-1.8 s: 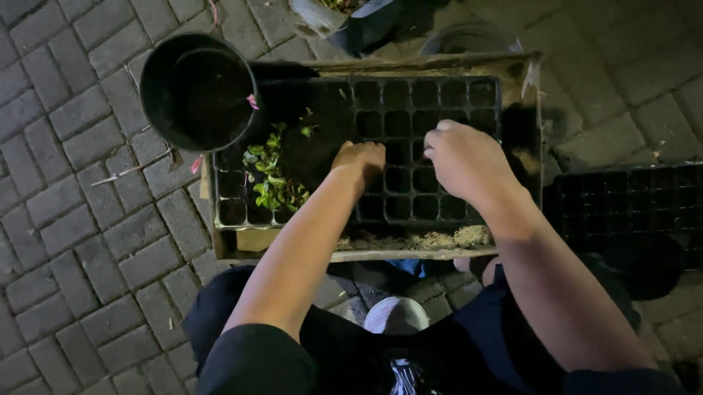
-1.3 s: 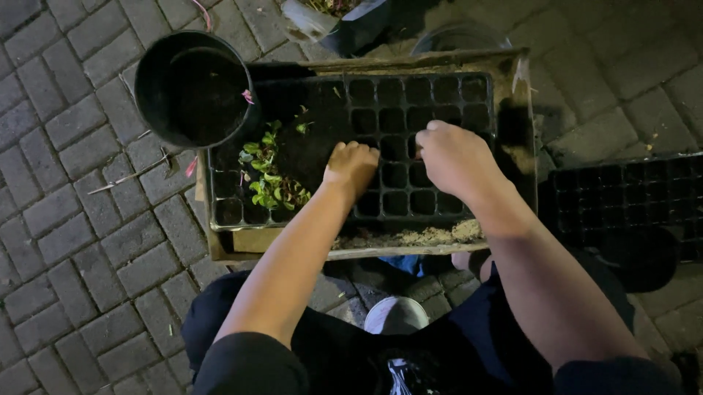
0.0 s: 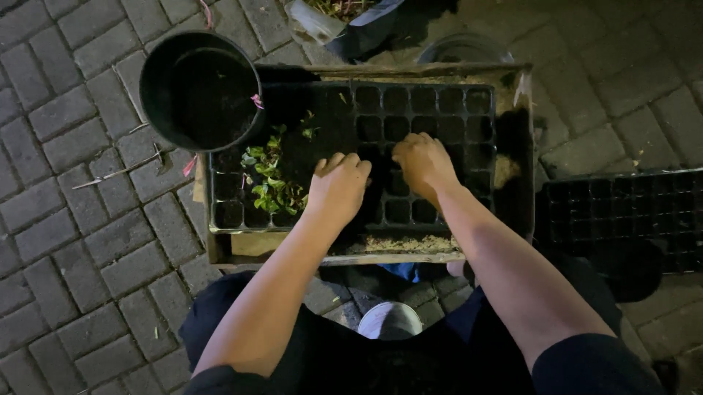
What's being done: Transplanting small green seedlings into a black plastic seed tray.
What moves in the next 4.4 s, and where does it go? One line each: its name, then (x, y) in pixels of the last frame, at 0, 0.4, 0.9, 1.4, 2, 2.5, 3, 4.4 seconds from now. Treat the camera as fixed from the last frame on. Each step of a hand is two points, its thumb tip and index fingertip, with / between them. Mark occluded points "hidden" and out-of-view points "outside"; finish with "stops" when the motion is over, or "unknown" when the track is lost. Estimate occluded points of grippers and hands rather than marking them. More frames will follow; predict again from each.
left hand: (359, 183)/(364, 173) (371, 175)/(380, 165) (396, 172)/(396, 167) (389, 167)/(392, 170) (338, 173)/(345, 163) (364, 188)/(367, 190) (355, 195)/(362, 185) (374, 167)/(375, 165)
right hand: (399, 156)/(402, 159) (414, 152)/(412, 154) (445, 162)/(446, 161) (431, 158)/(446, 166) (416, 149)/(418, 152) (413, 140)/(414, 144) (374, 143)/(378, 147) (443, 167)/(437, 172)

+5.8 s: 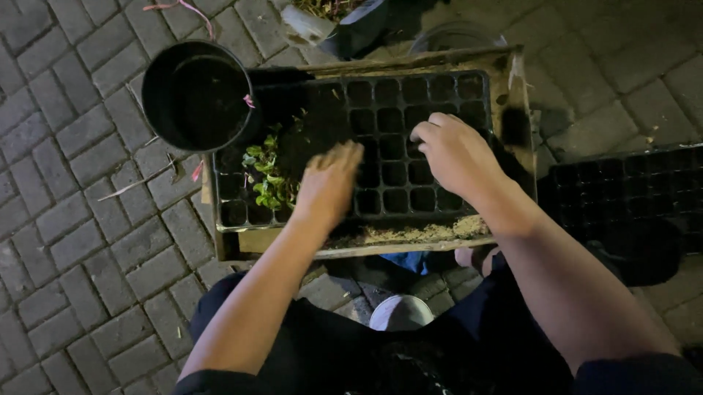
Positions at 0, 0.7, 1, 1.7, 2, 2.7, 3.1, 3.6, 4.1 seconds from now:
left hand: (351, 173)/(361, 147) (350, 197)/(358, 191) (344, 193)/(356, 186) (349, 200)/(353, 192) (349, 203)/(357, 194) (373, 201)/(380, 208) (396, 215)/(398, 201) (400, 216)/(398, 209) (406, 221)/(408, 203)
right hand: (420, 140)/(420, 140) (401, 167)/(403, 171) (399, 169)/(399, 173) (402, 193)/(404, 197) (394, 194)/(398, 195) (417, 187)/(424, 195) (423, 181)/(433, 202) (430, 171)/(444, 191) (423, 177)/(441, 194)

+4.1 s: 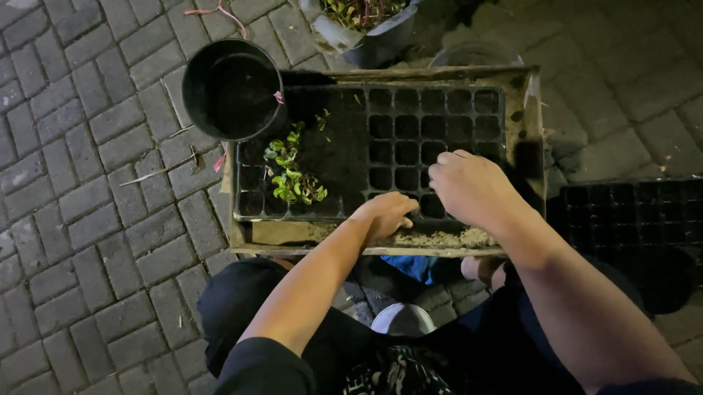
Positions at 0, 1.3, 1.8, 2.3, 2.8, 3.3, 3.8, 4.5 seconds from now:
small thin pink stick: hidden hidden hidden hidden (417, 162) (427, 151) (423, 145) hidden
left hand: (414, 224)/(418, 207) (345, 190)/(350, 176) (344, 188)/(344, 177) (386, 191)/(388, 184) (382, 187)/(382, 189) (386, 192)/(383, 184) (331, 148)/(333, 124) (367, 183)/(365, 179)
right hand: (434, 177)/(451, 195) (395, 162)/(394, 169) (385, 170)/(387, 173) (416, 155)/(430, 160) (423, 158)/(431, 164) (438, 147)/(446, 152) (428, 147)/(433, 150) (409, 176)/(410, 176)

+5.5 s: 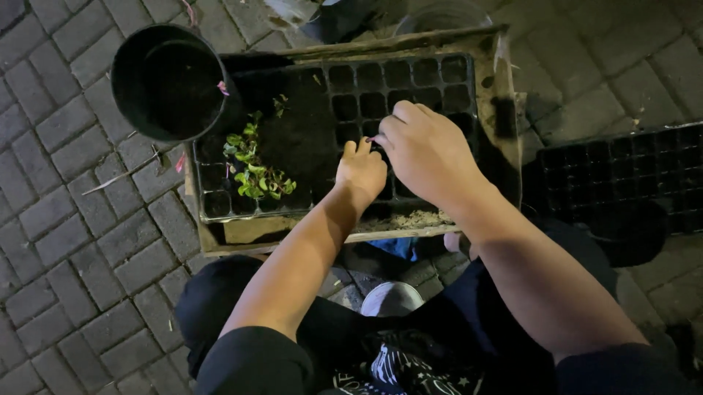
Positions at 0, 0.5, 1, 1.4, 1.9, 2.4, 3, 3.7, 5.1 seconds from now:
left hand: (377, 169)/(373, 175) (369, 171)/(362, 173) (284, 141)/(275, 133) (323, 196)/(331, 191) (338, 187)/(344, 193) (363, 202)/(357, 197) (363, 208)/(365, 195) (301, 139)/(312, 120) (358, 194)/(366, 183)
right hand: (381, 131)/(399, 143) (377, 142)/(391, 143) (363, 170)/(364, 173) (361, 179)/(361, 179) (366, 178)/(370, 179) (386, 159)/(398, 172) (386, 166)/(398, 174) (382, 180)/(387, 182) (392, 173)/(401, 179)

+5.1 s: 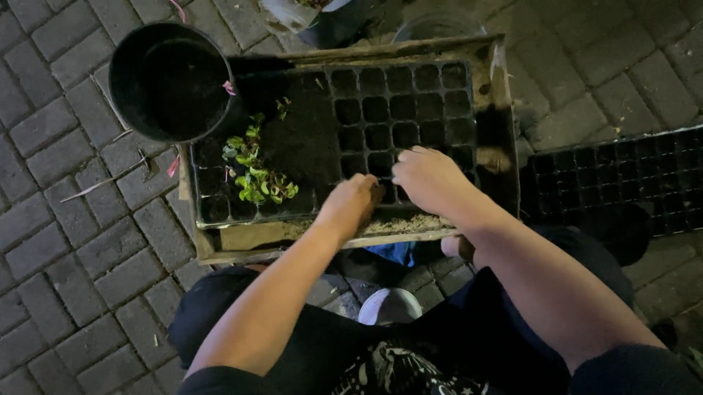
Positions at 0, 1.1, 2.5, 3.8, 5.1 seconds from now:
left hand: (363, 198)/(371, 187) (386, 212)/(387, 202) (350, 173)/(348, 164) (410, 209)/(403, 210) (308, 167)/(311, 145)
right hand: (398, 177)/(407, 184) (419, 175)/(436, 186) (417, 188)/(417, 188) (451, 182)/(449, 193) (435, 168)/(446, 181)

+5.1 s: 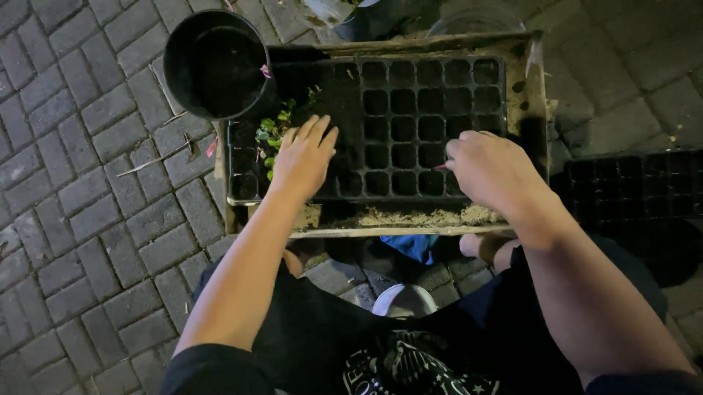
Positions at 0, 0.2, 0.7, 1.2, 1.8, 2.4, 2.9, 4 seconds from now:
left hand: (331, 153)/(335, 131) (319, 152)/(333, 129) (358, 143)/(350, 143) (363, 146)/(363, 147) (360, 146)/(358, 144) (361, 145)/(359, 144) (359, 146)/(357, 145) (412, 118)/(406, 109)
right hand: (451, 158)/(463, 172) (448, 156)/(458, 163) (433, 111)/(433, 110) (412, 96)/(412, 98) (422, 99)/(424, 100) (411, 108)/(412, 107) (418, 88)/(417, 93) (450, 161)/(446, 167)

